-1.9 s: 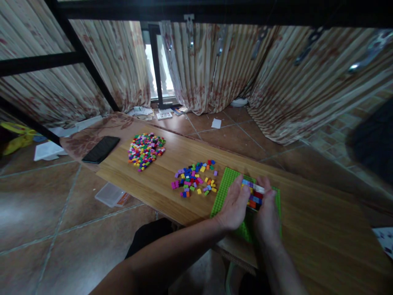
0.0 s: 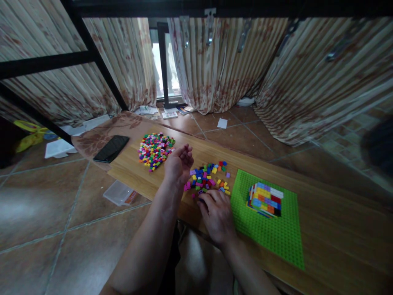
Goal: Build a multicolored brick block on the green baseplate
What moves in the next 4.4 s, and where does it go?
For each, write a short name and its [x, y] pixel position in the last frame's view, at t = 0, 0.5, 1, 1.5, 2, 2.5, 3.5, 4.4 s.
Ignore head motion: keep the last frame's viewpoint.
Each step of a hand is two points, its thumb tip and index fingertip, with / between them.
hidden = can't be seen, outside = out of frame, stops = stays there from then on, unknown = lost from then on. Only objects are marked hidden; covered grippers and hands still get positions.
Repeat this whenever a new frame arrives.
small blue brick: hidden [240, 186] [250, 189] [244, 190] [246, 191] [222, 198] stops
left hand: [186, 148]/[188, 146] [242, 183]/[242, 180] [252, 191]/[254, 192] [244, 190]/[243, 183] [237, 186]/[235, 179] [213, 197]/[222, 196] [190, 174]/[195, 173] [194, 176]/[200, 174]
right hand: [199, 201]/[197, 199] [244, 186]/[239, 183] [253, 189]/[251, 187] [240, 194]/[240, 187] [243, 195]/[242, 190] [224, 201]/[217, 195] stops

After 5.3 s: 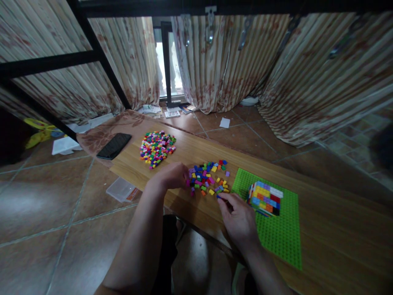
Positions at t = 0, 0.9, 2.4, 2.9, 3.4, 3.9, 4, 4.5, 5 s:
small blue brick: [218, 196] [228, 196] hidden hidden hidden hidden hidden hidden hidden
magenta brick: hidden [225, 188] [255, 186] stops
magenta brick: hidden hidden [278, 195] [274, 194] [274, 194] [266, 195] [265, 194] [270, 194] [281, 195]
left hand: [186, 188]/[188, 185] [227, 195]/[227, 190] [259, 190]/[258, 184] [261, 193]/[258, 188] [259, 195]/[259, 189] [257, 194]/[257, 189] [257, 194]/[256, 190] [256, 192]/[257, 194] [254, 192]/[260, 192]
right hand: [222, 200]/[217, 198] [237, 199]/[231, 187] [281, 198]/[276, 193] [273, 198]/[271, 192] [273, 198]/[270, 191] [273, 200]/[265, 195] [270, 198]/[262, 195] [274, 199]/[267, 193] [285, 200]/[279, 195]

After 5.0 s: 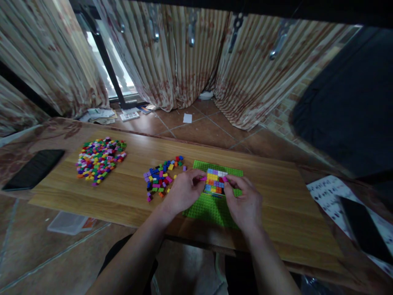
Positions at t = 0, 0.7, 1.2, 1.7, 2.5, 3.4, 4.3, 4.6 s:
magenta brick: [204, 179] [204, 178] [203, 177] [204, 176] [204, 176] [205, 177] [222, 185] [235, 184]
magenta brick: [225, 179] [222, 178] [223, 178] [225, 176] [223, 177] [224, 177] [224, 180] [234, 176]
left hand: [204, 182]/[210, 180] [203, 182]/[208, 179] [204, 180]/[207, 180] [203, 180]/[206, 181] [203, 179]/[209, 178] [206, 181]/[211, 179] [233, 199]/[227, 178] [194, 174]/[197, 174]
right hand: [227, 182]/[224, 178] [226, 180]/[222, 179] [227, 179]/[225, 177] [229, 178]/[224, 178] [228, 177]/[222, 178] [226, 179]/[225, 176] [226, 178]/[223, 177] [239, 174]/[237, 179]

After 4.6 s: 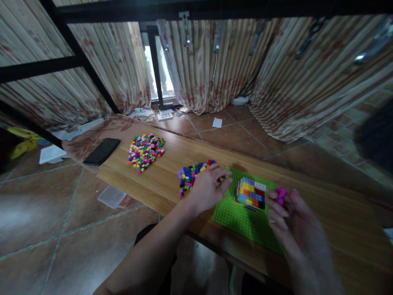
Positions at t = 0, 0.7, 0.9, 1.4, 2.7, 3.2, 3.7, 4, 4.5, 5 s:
magenta brick: [282, 192] [284, 186] [284, 185] [211, 193] [200, 198] [200, 198] hidden hidden hidden hidden
small blue brick: hidden hidden hidden hidden hidden [187, 149] [238, 189] [248, 191] [255, 208] [268, 194]
left hand: [232, 180]/[234, 181] [204, 182]/[204, 181] [202, 182]/[203, 183] [187, 167]/[189, 169] [197, 172]/[198, 167] [189, 154]/[188, 151] [239, 198]/[244, 189] [253, 198]/[254, 197] [261, 208]/[256, 214] [251, 189]/[249, 193]
right hand: [289, 191]/[283, 195] [316, 189]/[288, 180] [323, 190]/[289, 179] [212, 190]/[207, 187] [208, 195]/[200, 187] [219, 191]/[212, 183] [239, 196]/[235, 186] [253, 199]/[248, 194] [254, 212]/[249, 201] [266, 198]/[265, 193]

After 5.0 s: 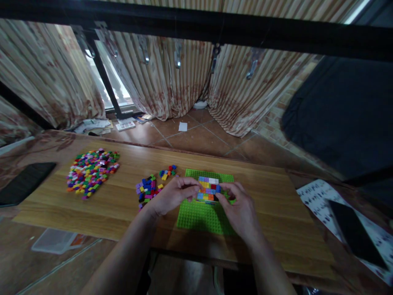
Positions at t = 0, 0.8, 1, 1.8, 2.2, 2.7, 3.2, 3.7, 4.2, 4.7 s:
left hand: [202, 189]/[203, 192] [200, 185]/[201, 181] [201, 185]/[202, 181] [201, 183]/[200, 176] [210, 182]/[209, 175] [213, 182]/[213, 179] [211, 183]/[213, 180] [207, 173]/[208, 173] [168, 155]/[169, 159] [151, 156]/[154, 158]
right hand: [218, 192]/[217, 188] [212, 191]/[211, 185] [211, 190]/[213, 187] [217, 187]/[213, 184] [218, 185]/[217, 182] [215, 181]/[216, 180] [214, 181]/[216, 180] [231, 175]/[225, 180] [218, 188]/[213, 186] [161, 215]/[162, 211]

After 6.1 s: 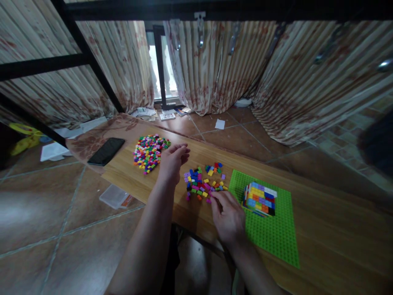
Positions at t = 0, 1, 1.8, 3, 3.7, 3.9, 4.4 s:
small blue brick: hidden hidden [262, 208] [270, 201] stops
left hand: [189, 148]/[188, 146] [194, 177]/[197, 177] [270, 206]/[265, 207] [263, 191]/[258, 181] [263, 191]/[260, 184] stops
right hand: [213, 198]/[208, 195] [216, 198]/[211, 195] [265, 213]/[257, 206] [275, 199]/[271, 195] [278, 193]/[273, 191] [275, 193]/[271, 191] [274, 193]/[271, 191]

